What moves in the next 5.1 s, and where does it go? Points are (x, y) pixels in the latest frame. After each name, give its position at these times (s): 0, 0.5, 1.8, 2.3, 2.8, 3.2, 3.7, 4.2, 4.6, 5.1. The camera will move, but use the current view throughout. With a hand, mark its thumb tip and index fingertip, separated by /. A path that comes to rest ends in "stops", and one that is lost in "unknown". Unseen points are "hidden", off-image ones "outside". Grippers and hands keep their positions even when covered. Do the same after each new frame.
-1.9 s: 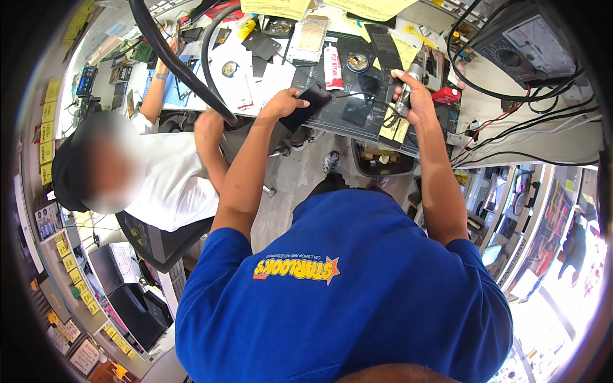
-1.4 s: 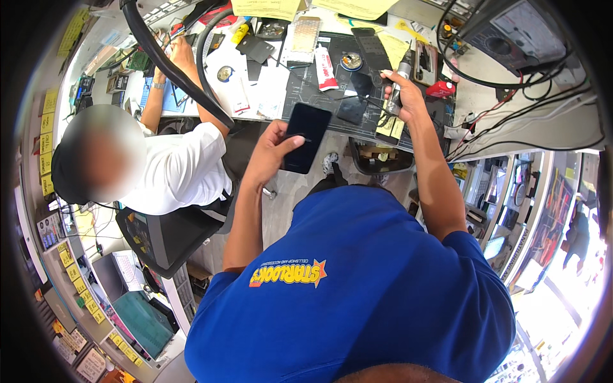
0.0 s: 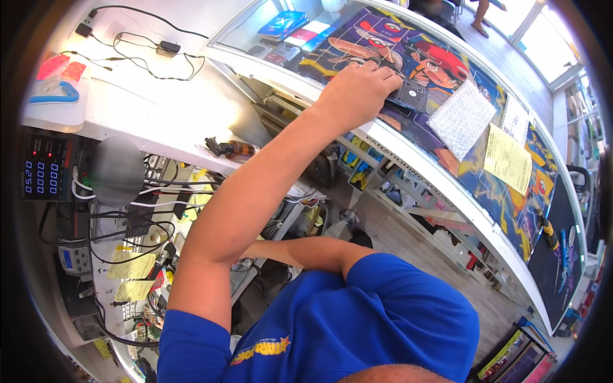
black smartphone: (393, 89) (365, 89) hidden hidden hidden hidden hidden hidden hidden hidden
silver and black rotary tool: hidden hidden (234, 250) (226, 240) (234, 250) (231, 248) (232, 252) (232, 253) (230, 255) (225, 256)
left hand: (378, 96)/(389, 86) (342, 151)/(348, 121) (198, 284)/(200, 271) (199, 290)/(200, 275) (199, 291)/(198, 278) (200, 290)/(200, 276) (195, 288)/(196, 273) (197, 286)/(195, 274) stops
right hand: (215, 258)/(203, 248) (225, 261)/(221, 254) (237, 256)/(231, 246) (230, 249)/(226, 240) (238, 257)/(230, 247) (235, 257)/(228, 246) (235, 262)/(230, 250) (235, 260)/(230, 251) (233, 263)/(228, 254) (228, 264)/(227, 257)

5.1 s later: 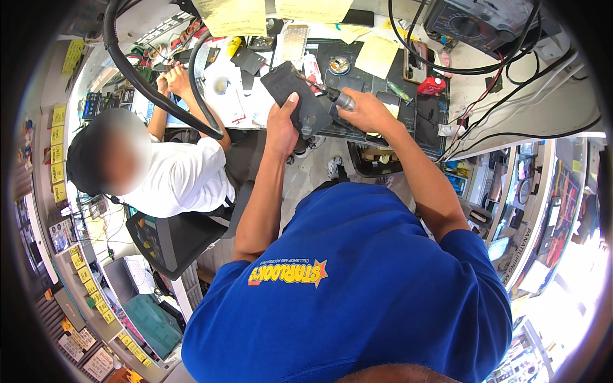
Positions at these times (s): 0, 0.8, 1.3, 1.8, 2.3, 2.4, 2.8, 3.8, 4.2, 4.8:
silver and black rotary tool: (346, 101) (342, 105) (346, 104) (341, 107) (336, 115) (336, 115) (342, 115) (342, 109) (341, 108) (343, 97)
black phone back cover with camera holes: (296, 99) (302, 100) (301, 109) (301, 114) (300, 124) (301, 124) (294, 128) (290, 134) (293, 133) (287, 135)
left hand: (298, 94)/(303, 81) (295, 95)/(306, 81) (299, 94)/(304, 72) (300, 104)/(304, 80) (297, 113)/(299, 91) (297, 114)/(299, 91) (289, 120)/(292, 91) (285, 125)/(297, 99) (288, 123)/(302, 105) (284, 126)/(292, 93)
right hand: (341, 112)/(342, 103) (341, 116)/(339, 102) (344, 116)/(344, 101) (336, 117)/(336, 105) (331, 123)/(335, 118) (331, 123)/(335, 118) (341, 125)/(342, 112) (343, 120)/(341, 103) (341, 119)/(338, 103) (338, 113)/(336, 101)

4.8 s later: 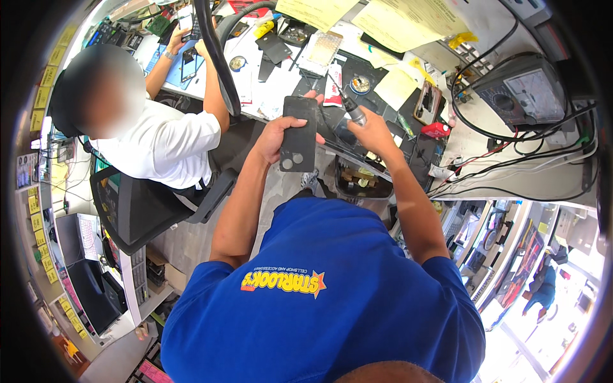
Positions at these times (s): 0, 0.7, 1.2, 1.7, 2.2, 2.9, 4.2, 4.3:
silver and black rotary tool: (357, 115) (352, 122) (351, 124) (353, 125) (352, 122) (348, 130) (346, 125) (346, 124)

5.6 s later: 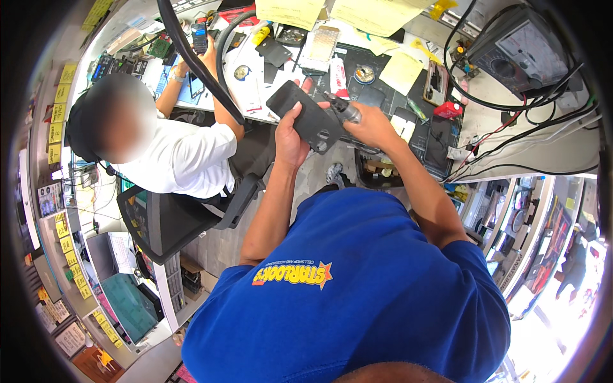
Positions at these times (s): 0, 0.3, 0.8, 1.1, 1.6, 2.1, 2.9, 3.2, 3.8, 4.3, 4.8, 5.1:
silver and black rotary tool: (351, 114) (353, 121) (355, 120) (350, 116) (350, 115) (347, 112) (345, 115) (346, 113) (355, 103) (365, 95) (348, 125) (350, 121)
black phone back cover with camera holes: (305, 116) (298, 112) (300, 112) (305, 113) (309, 114) (310, 117) (306, 117) (310, 119) (308, 124) (314, 103) (284, 91) (277, 89)
left hand: (299, 105)/(300, 84) (289, 98)/(297, 86) (292, 99)/(299, 87) (302, 101)/(309, 88) (308, 102)/(309, 86) (311, 108)/(308, 89) (304, 106)/(301, 85) (306, 106)/(303, 86) (308, 110)/(311, 91) (315, 120)/(321, 114) (302, 83)/(312, 72) (295, 85)/(312, 78)
right hand: (346, 126)/(347, 114) (352, 131)/(350, 114) (351, 130)/(349, 113) (349, 126)/(349, 111) (348, 125)/(347, 109) (346, 124)/(344, 107) (347, 124)/(344, 110) (345, 121)/(344, 111) (345, 112)/(349, 106) (348, 104)/(348, 105) (337, 132)/(347, 128) (345, 130)/(352, 119)

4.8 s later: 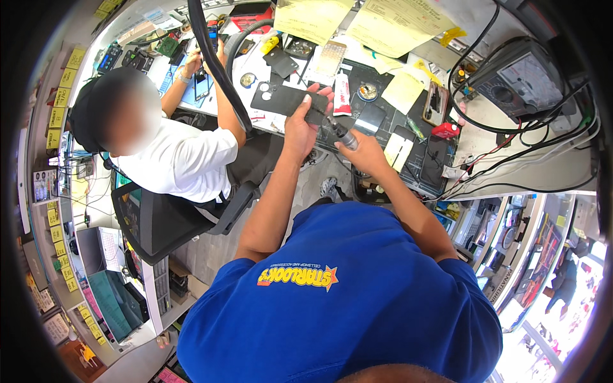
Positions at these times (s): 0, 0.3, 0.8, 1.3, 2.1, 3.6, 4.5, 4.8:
silver and black rotary tool: (349, 140) (350, 136) (354, 136) (352, 134) (356, 135) (356, 133) (359, 129) (359, 126)
black phone back cover with camera holes: (289, 102) (284, 100) (282, 105) (286, 105) (284, 109) (306, 122) (309, 134) (308, 141)
left hand: (308, 96)/(318, 86) (302, 98)/(317, 92) (304, 107)/(316, 99) (308, 108)/(320, 99) (308, 111)/(315, 99) (303, 105)/(311, 87) (309, 119)/(312, 91) (310, 126)/(315, 95)
right hand: (337, 146)/(347, 143) (345, 144)/(352, 135) (348, 144)/(355, 135) (349, 143)/(354, 133) (353, 143)/(356, 134) (347, 140)/(356, 130) (347, 134)/(355, 132) (349, 133)/(357, 125)

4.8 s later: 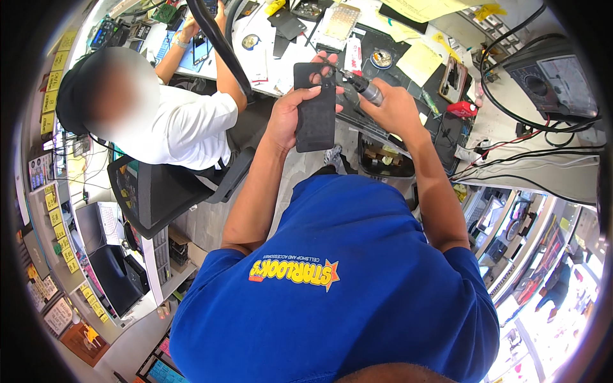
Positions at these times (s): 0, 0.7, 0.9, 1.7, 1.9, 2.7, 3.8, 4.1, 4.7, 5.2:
silver and black rotary tool: (372, 94) (380, 95) (380, 95) (379, 101) (378, 100) (376, 93) (370, 100) (387, 93) (374, 100) (370, 101)
left hand: (318, 90)/(325, 57) (311, 89)/(324, 60) (306, 86)/(323, 59) (305, 82)/(323, 56) (305, 83)/(324, 56) (319, 86)/(328, 57) (308, 76)/(327, 57) (308, 80)/(327, 61) stops
right hand: (361, 101)/(369, 92) (367, 98)/(375, 92) (367, 100)/(376, 91) (368, 106)/(376, 96) (367, 106)/(375, 96) (366, 100)/(371, 88) (362, 105)/(366, 95) (374, 98)/(380, 93) (362, 107)/(366, 94) (360, 108)/(365, 99)

